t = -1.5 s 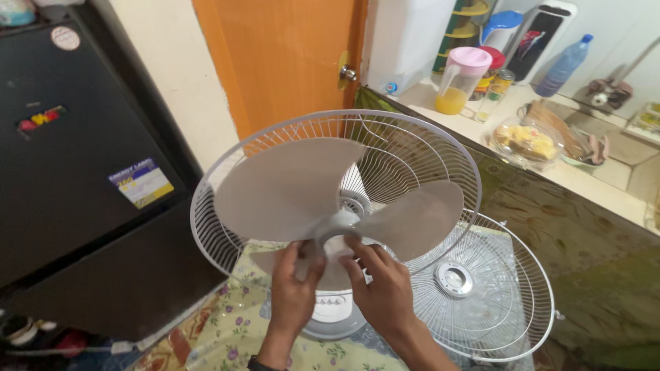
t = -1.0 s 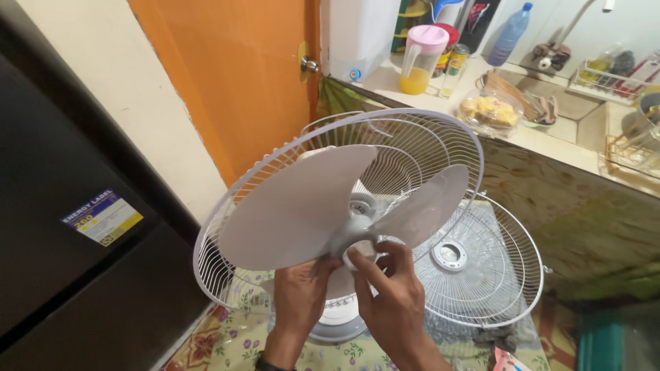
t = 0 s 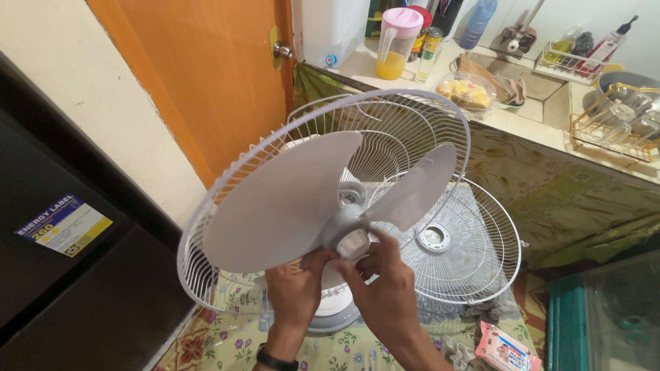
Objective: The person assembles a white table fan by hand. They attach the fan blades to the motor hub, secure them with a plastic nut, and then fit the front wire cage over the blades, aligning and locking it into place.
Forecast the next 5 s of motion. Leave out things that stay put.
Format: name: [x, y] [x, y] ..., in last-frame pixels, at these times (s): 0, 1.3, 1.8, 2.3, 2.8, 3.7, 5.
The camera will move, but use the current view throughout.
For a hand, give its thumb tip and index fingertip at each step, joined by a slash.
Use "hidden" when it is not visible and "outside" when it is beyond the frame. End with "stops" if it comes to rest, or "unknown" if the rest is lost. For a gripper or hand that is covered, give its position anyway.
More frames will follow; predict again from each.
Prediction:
white plastic blade nut: [354, 244] [350, 247] [363, 250] [365, 252] [368, 259] [362, 256] [356, 250]
left hand: [334, 250]/[329, 249] [330, 251]/[323, 245] [330, 248]/[326, 246] [334, 250]/[328, 246] [339, 249]/[316, 221] [336, 247]/[319, 231] [324, 244]/[320, 244]
right hand: [341, 265]/[369, 233] [345, 257]/[354, 260] [358, 271]/[376, 239] [355, 271]/[377, 246] [354, 275]/[383, 248] [357, 274]/[370, 246] [360, 265]/[364, 244]

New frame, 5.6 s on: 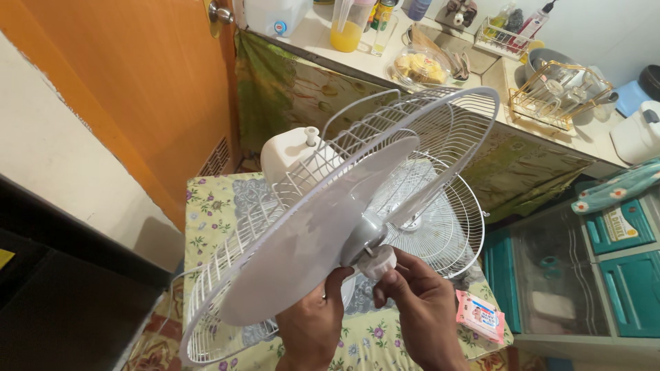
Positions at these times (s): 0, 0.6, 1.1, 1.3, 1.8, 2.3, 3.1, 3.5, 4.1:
right hand: [387, 273]/[380, 252] [386, 266]/[383, 252] [383, 262]/[375, 257] [392, 257]/[383, 248] [370, 275]/[384, 255] [375, 273]/[390, 249] [368, 274]/[376, 262] [364, 281]/[392, 245] [367, 270]/[374, 265]

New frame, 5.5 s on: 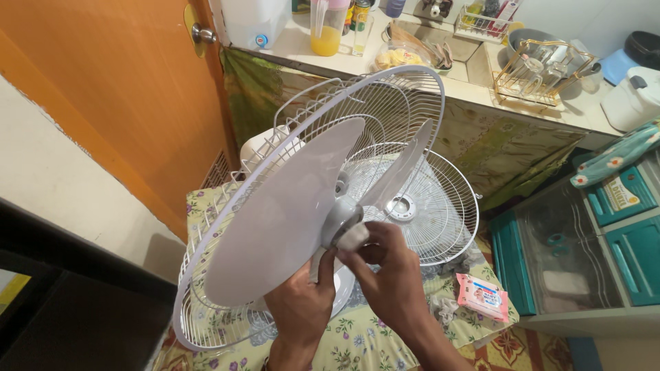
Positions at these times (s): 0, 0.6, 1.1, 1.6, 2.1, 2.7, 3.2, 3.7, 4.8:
left hand: [331, 248]/[323, 251] [331, 249]/[319, 247] [331, 248]/[321, 251] [330, 247]/[323, 250] [330, 246]/[318, 252] [326, 243]/[315, 240] [323, 242]/[313, 230] [337, 252]/[326, 238] [188, 217]/[199, 208]
right hand: [344, 252]/[368, 226] [346, 253]/[366, 221] [339, 258]/[371, 213] [345, 257]/[367, 220] [355, 244]/[350, 251] [350, 255]/[367, 225] [351, 255]/[369, 228] [355, 242]/[359, 234] [338, 259]/[356, 221]

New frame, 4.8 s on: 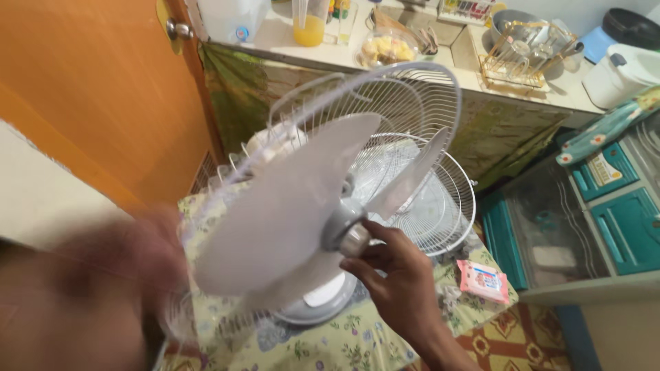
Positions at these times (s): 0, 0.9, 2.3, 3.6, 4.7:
white plastic blade nut: [355, 240] [375, 227] [378, 227] [378, 236] [373, 240]
grey three-blade fan propeller: [342, 225] [359, 220] [354, 221] [369, 230] [365, 233]
white table fan with rear wire guard: [330, 189] [320, 204] [317, 195] [371, 167] [375, 168]
left hand: [192, 242]/[202, 229] [300, 136]/[349, 158] [284, 122]/[327, 130] [352, 181]/[342, 153] [354, 179]/[345, 148]
right hand: [347, 265]/[362, 225] [373, 242]/[379, 210] [372, 245]/[380, 215] [367, 250]/[385, 214] [363, 262]/[380, 218]

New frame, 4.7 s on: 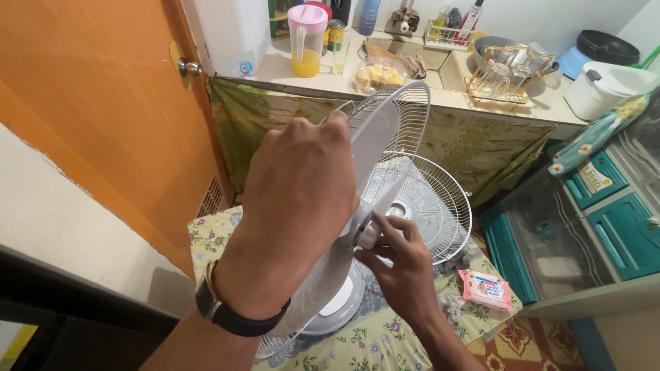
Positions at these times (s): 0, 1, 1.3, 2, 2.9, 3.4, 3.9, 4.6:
grey three-blade fan propeller: [358, 221] [364, 198] [371, 186] [369, 192] [368, 193] [368, 193] [364, 205] [368, 203]
white table fan with rear wire guard: [366, 170] [372, 148] stops
left hand: [345, 173]/[336, 148] [342, 154]/[334, 139] stops
right hand: [360, 254]/[373, 215] [365, 250]/[375, 222] [368, 249]/[376, 225] [367, 244]/[382, 217] [367, 250]/[370, 232] [366, 250]/[379, 219] [371, 243]/[372, 240] [370, 247]/[368, 233]

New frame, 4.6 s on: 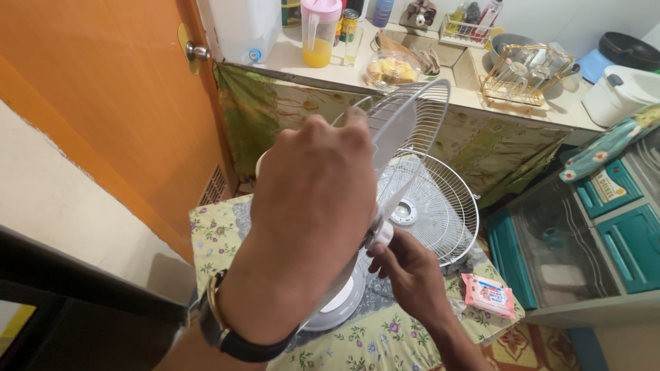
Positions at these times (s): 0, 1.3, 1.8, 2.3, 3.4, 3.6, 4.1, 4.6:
white plastic blade nut: [383, 235] [391, 244] [394, 261] [397, 245] [441, 264] [423, 254] [391, 238] [387, 235]
grey three-blade fan propeller: [381, 208] [406, 205] [417, 197] [418, 198] [424, 200] [422, 200] [411, 194] [396, 190]
white table fan with rear wire guard: [390, 146] [391, 180] [396, 174] [399, 177] [403, 177] [402, 179] [388, 171] [381, 166]
left hand: [356, 156]/[347, 134] [367, 172]/[356, 119] [364, 184]/[356, 125] [359, 189]/[360, 137] [361, 195]/[368, 136] [365, 195]/[363, 134] [369, 190]/[358, 127] [372, 187]/[366, 125]
right hand: [376, 249]/[374, 234] [372, 244]/[371, 238] [386, 235]/[377, 250] [409, 259]/[388, 229] [462, 275]/[428, 246] [430, 272]/[416, 240] [391, 258]/[394, 225] [384, 254]/[390, 221]

